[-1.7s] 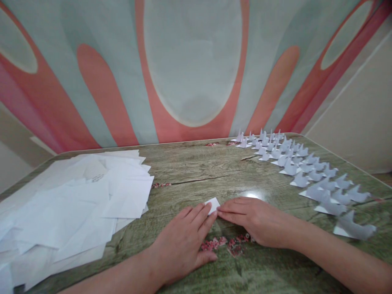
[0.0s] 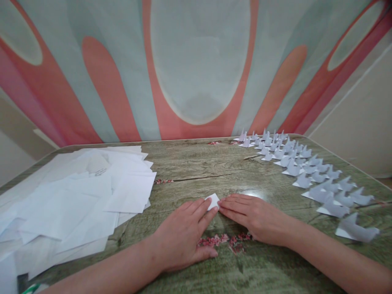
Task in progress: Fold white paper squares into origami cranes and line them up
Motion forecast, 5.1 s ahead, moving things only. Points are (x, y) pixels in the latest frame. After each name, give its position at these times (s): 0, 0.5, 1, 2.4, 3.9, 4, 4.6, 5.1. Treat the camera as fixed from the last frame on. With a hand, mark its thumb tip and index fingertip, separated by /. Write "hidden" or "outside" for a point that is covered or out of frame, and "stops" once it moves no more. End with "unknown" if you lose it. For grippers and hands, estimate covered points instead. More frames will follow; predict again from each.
left hand: (218, 256)/(219, 211) (218, 238)/(217, 210) (211, 204)/(210, 207) (209, 203)/(209, 205) (210, 208)/(215, 203) (209, 220)/(214, 211) (218, 241)/(215, 212) (214, 232)/(212, 212)
right hand: (237, 221)/(218, 211) (233, 220)/(218, 213) (231, 216)/(218, 213) (224, 209)/(222, 211) (224, 217)/(214, 212) stops

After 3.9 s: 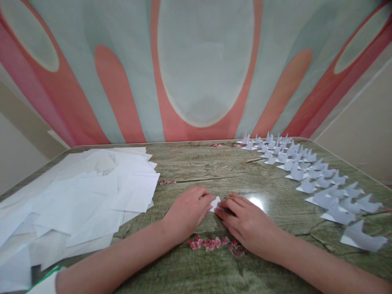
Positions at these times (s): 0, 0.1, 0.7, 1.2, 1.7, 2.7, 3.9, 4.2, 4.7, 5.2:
left hand: (211, 209)/(216, 205) (211, 221)/(215, 213) (218, 243)/(216, 214) (215, 234)/(213, 214) (209, 228)/(207, 212) (212, 229)/(214, 213) (209, 227)/(213, 210) (209, 225)/(212, 207) (207, 222)/(213, 207) (205, 218)/(209, 217)
right hand: (225, 220)/(215, 214) (226, 220)/(215, 215) (226, 220)/(217, 215) (226, 222)/(216, 215) (226, 220)/(216, 213) (231, 225)/(222, 214) (222, 208)/(217, 207) (226, 216)/(214, 207) (223, 217)/(217, 220) (221, 215)/(216, 218)

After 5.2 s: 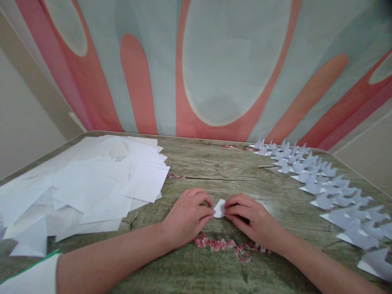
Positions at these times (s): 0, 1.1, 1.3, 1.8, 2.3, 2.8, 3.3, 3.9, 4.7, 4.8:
left hand: (214, 216)/(217, 217) (214, 211)/(215, 212) (217, 220)/(224, 209) (221, 235)/(223, 213) (221, 235)/(223, 212) (221, 235)/(223, 214) (222, 235)/(224, 214) (222, 236)/(223, 214) (219, 238)/(223, 216) (217, 237)/(222, 215)
right hand: (230, 216)/(224, 218) (230, 207)/(229, 211) (231, 207)/(229, 211) (231, 207)/(230, 211) (230, 206)/(229, 210) (231, 207)/(229, 206) (232, 208)/(225, 206) (239, 222)/(225, 212) (239, 226)/(225, 208) (239, 226)/(225, 208)

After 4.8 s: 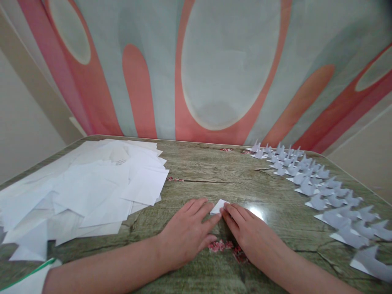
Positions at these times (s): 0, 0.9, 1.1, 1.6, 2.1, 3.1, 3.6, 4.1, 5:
left hand: (216, 239)/(220, 216) (218, 243)/(213, 217) (218, 244)/(214, 218) (217, 236)/(215, 222) (218, 240)/(222, 218) (223, 238)/(224, 216) (221, 241)/(226, 216) (213, 209)/(214, 197) (217, 204)/(219, 194)
right hand: (237, 227)/(223, 210) (236, 225)/(223, 211) (235, 225)/(223, 211) (238, 225)/(222, 212) (240, 221)/(224, 211) (234, 217)/(226, 209) (235, 208)/(223, 202) (225, 207)/(222, 199) (225, 205)/(225, 196)

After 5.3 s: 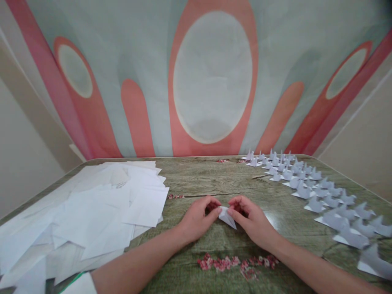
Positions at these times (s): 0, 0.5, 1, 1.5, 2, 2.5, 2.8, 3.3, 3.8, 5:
partly folded white origami paper: (227, 216) (226, 212) (227, 214) (227, 214) (226, 212) (224, 211) (218, 213) (224, 206) stops
left hand: (220, 210)/(222, 209) (222, 212)/(223, 214) (225, 214)/(223, 215) (223, 212)/(222, 214) (221, 211)/(222, 213) (221, 211)/(221, 211) (221, 216)/(223, 215) (218, 205)/(217, 207) (220, 205)/(221, 199) (219, 201)/(223, 198)
right hand: (230, 210)/(230, 206) (227, 214)/(226, 212) (231, 216)/(228, 215) (236, 217)/(229, 213) (237, 216)/(230, 211) (230, 215)/(229, 217) (229, 217)/(228, 219) (232, 205)/(231, 208) (232, 206)/(232, 208) (234, 208)/(229, 204)

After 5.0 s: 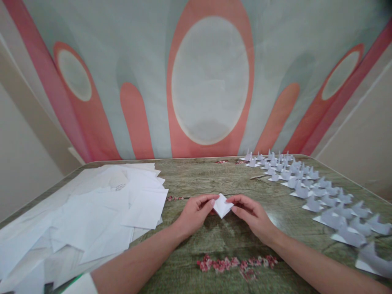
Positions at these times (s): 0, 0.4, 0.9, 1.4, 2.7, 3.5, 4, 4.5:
partly folded white origami paper: (222, 206) (222, 206) (223, 206) (223, 205) (217, 215) (216, 218) stops
left hand: (218, 202)/(222, 199) (218, 202)/(222, 199) (218, 202)/(222, 199) (223, 215)/(223, 199) (213, 215)/(222, 201) (210, 217)/(221, 211) (213, 217)/(220, 211) (214, 218)/(221, 212)
right hand: (232, 209)/(228, 205) (233, 208)/(228, 205) (233, 207)/(229, 204) (231, 208)/(229, 202) (228, 217)/(225, 213) (229, 213)/(223, 214) (224, 214)/(218, 217) (222, 216)/(217, 217)

